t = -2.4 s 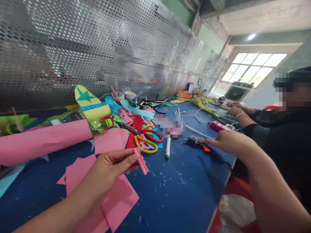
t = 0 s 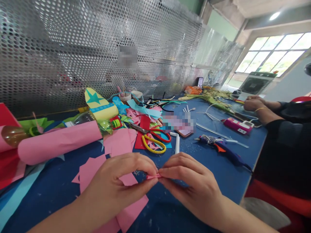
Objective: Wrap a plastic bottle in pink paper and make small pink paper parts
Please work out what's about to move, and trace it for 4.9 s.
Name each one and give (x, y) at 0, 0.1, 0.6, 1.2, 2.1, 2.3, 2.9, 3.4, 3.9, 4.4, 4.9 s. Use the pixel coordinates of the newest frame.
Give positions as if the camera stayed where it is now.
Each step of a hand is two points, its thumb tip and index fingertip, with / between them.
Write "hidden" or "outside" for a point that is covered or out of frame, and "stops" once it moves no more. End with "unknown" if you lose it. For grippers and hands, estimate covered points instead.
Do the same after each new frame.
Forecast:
small rolled pink paper tube: (155, 176) (156, 177) (158, 176) (157, 172) (157, 163) (156, 163) (156, 170) (156, 166) (156, 173) (161, 161) (158, 164)
left hand: (153, 175)/(157, 180) (152, 175)/(158, 181) (155, 173)/(160, 181) (151, 168)/(157, 174) (145, 162)/(150, 165) (146, 162)/(148, 160) (149, 171)/(152, 172) (148, 168)/(151, 167) (154, 175)/(152, 172) (150, 162)/(148, 161) (146, 170)/(146, 164)
right hand: (159, 179)/(158, 178) (159, 179)/(159, 177) (161, 178)/(158, 177) (163, 174)/(163, 175) (166, 165)/(168, 164) (167, 164)/(168, 166) (163, 171)/(162, 174) (162, 168)/(163, 169) (159, 175)/(163, 175) (164, 166)/(167, 160) (164, 168)/(166, 166)

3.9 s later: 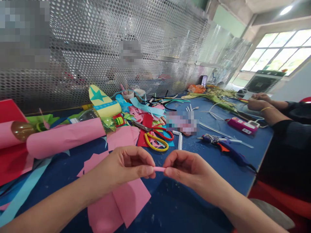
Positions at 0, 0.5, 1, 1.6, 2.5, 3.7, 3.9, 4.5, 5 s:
small rolled pink paper tube: (159, 170) (164, 158) (161, 161) (143, 142) (131, 206) (144, 135) (147, 137) (143, 134) (136, 149)
left hand: (157, 171)/(155, 168) (153, 159)/(151, 158) (149, 166)/(149, 161) (123, 206)/(114, 192) (117, 194)/(123, 181) (117, 201)/(136, 174) (117, 200)/(136, 173) (133, 193)/(143, 159) (146, 155)/(144, 153)
right hand: (162, 171)/(166, 172) (167, 163)/(170, 157) (167, 165)/(169, 163) (145, 145)/(144, 145) (142, 202)/(136, 204) (144, 128)/(147, 130) (145, 125)/(149, 133) (140, 125)/(146, 130) (130, 131)/(140, 140)

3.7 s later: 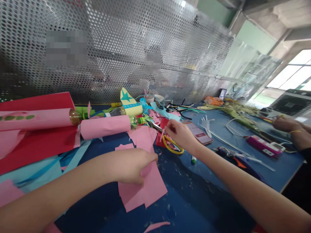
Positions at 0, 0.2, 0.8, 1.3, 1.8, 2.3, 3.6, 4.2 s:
small rolled pink paper tube: (162, 135) (165, 136) (163, 133) (161, 143) (163, 147) (160, 146) stops
left hand: (141, 182)/(155, 166) (140, 181)/(155, 165) (155, 178)/(162, 154) (168, 150)/(165, 148) (168, 150)/(172, 139) (164, 146)/(160, 127) (164, 149)/(162, 131) (163, 148)/(161, 132)
right hand: (164, 128)/(165, 131) (165, 126)/(168, 134) (162, 125)/(166, 130) (161, 127)/(165, 136) (171, 121)/(175, 125) (160, 144)/(162, 145) (165, 129)/(164, 135) (167, 127)/(168, 134)

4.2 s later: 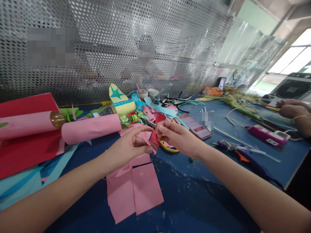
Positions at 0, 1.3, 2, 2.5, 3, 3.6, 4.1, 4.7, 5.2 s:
small rolled pink paper tube: (151, 145) (152, 133) (151, 135) (151, 135) (152, 134) (146, 139) (147, 139) (152, 137) (150, 138)
left hand: (155, 149)/(154, 131) (149, 135)/(152, 139) (148, 138)/(149, 144) (147, 139)/(155, 139) (146, 135)/(149, 139) (146, 138)/(142, 144) (140, 138)/(137, 145) (147, 147)/(148, 150) (144, 179)/(146, 176)
right hand: (158, 126)/(160, 133) (157, 136)/(153, 139) (159, 136)/(154, 141) (158, 138)/(152, 143) (158, 135)/(155, 138) (155, 138)/(152, 140) (156, 139)/(154, 141) (155, 139)/(158, 139) (155, 219)/(152, 198)

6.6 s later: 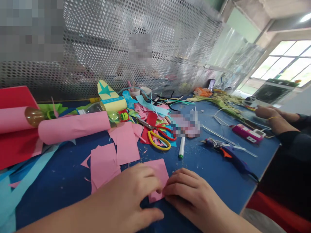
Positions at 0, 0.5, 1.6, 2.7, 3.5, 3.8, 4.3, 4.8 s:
left hand: (159, 218)/(159, 201) (156, 193)/(159, 202) (153, 193)/(157, 204) (157, 189)/(154, 205) (149, 189)/(151, 200) (154, 189)/(153, 200) stops
right hand: (166, 196)/(162, 199) (163, 195)/(162, 195) (168, 195)/(161, 196) (169, 194)/(164, 195) (165, 192)/(163, 191) (166, 191)/(162, 192) (166, 194)/(164, 194) (163, 194)/(164, 195)

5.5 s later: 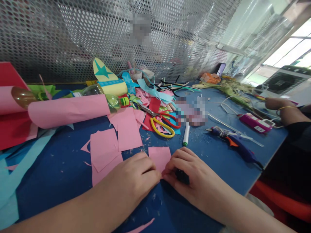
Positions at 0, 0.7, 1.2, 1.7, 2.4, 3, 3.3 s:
left hand: (157, 176)/(156, 188) (156, 176)/(159, 182) (156, 176)/(159, 183) (156, 172)/(158, 184) (152, 172)/(155, 185) (154, 178)/(162, 182) (154, 173)/(158, 182)
right hand: (166, 173)/(168, 179) (171, 170)/(171, 177) (170, 177)/(166, 181) (169, 174)/(166, 178) (169, 178)/(163, 178) (169, 178)/(166, 179) (169, 172)/(166, 175)

